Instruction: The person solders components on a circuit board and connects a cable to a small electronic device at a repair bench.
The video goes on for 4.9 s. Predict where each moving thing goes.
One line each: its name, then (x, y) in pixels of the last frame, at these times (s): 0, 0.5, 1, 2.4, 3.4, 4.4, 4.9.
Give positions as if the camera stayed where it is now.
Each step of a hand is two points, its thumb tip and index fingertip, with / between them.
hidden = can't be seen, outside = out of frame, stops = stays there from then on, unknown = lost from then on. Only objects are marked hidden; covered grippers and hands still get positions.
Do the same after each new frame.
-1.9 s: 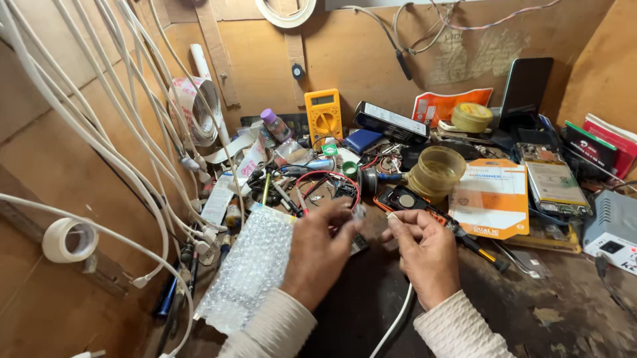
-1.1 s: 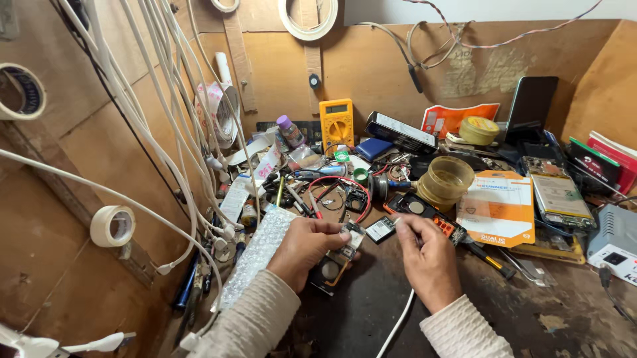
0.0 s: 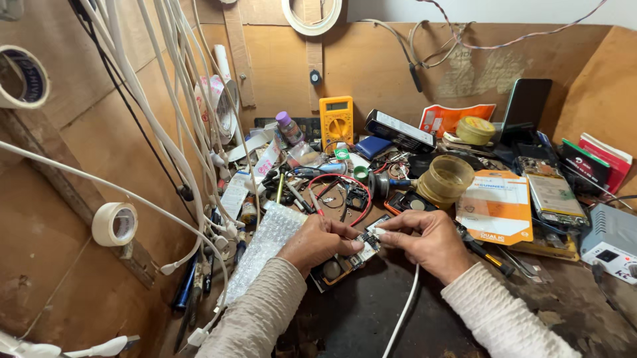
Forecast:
white charging cable: (410, 296) (412, 295) (413, 295) (423, 296) (426, 295) (421, 282) (405, 269)
phone circuit board with small screen: (344, 261) (345, 261) (344, 262) (347, 257) (346, 259) (349, 250) (355, 243)
left hand: (359, 248)/(359, 239) (361, 249)/(361, 240) (360, 250)/(361, 240) (361, 249)/(367, 241) (362, 252)/(366, 244) (366, 242)/(367, 231) (354, 205)/(350, 224)
right hand: (382, 238)/(378, 229) (382, 240)/(378, 227) (382, 238)/(378, 226) (387, 242)/(382, 231) (388, 248)/(381, 236) (397, 230)/(391, 229) (390, 204)/(385, 199)

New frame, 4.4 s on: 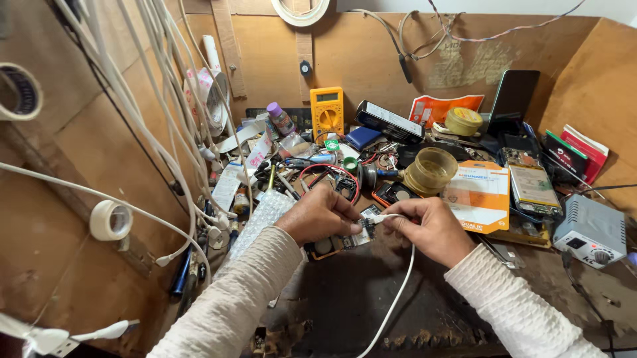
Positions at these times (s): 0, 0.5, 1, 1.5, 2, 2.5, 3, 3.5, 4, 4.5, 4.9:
white charging cable: (409, 271) (393, 259) (378, 266) (362, 278) (347, 298) (317, 297) (315, 312) (316, 303) (314, 292) (312, 303) (314, 300)
phone circuit board with small screen: (340, 240) (345, 234) (349, 238) (346, 239) (350, 248) (350, 206) (345, 203) (348, 190) (352, 189) (348, 188) (345, 191)
flat black phone battery with white label: (369, 213) (369, 213) (369, 213) (369, 213) (369, 221) (374, 226) (373, 219) (377, 176) (364, 187) (362, 189) (367, 176)
left hand: (357, 232)/(359, 222) (344, 197)/(341, 215) (343, 201)/(369, 215) (351, 213)/(358, 220) (364, 216)/(349, 214) (338, 175)/(333, 179) (336, 178)/(325, 168) (337, 180)/(330, 163) (338, 188)/(333, 165) stops
right hand: (387, 220)/(381, 220) (380, 196)/(375, 191) (375, 186)/(368, 181) (367, 196)/(361, 182) (372, 233)/(365, 215) (372, 228)/(365, 213) (378, 222)/(381, 210) (386, 178)/(377, 160) (367, 189)/(356, 177) (361, 200)/(357, 177) (379, 185)/(374, 173)

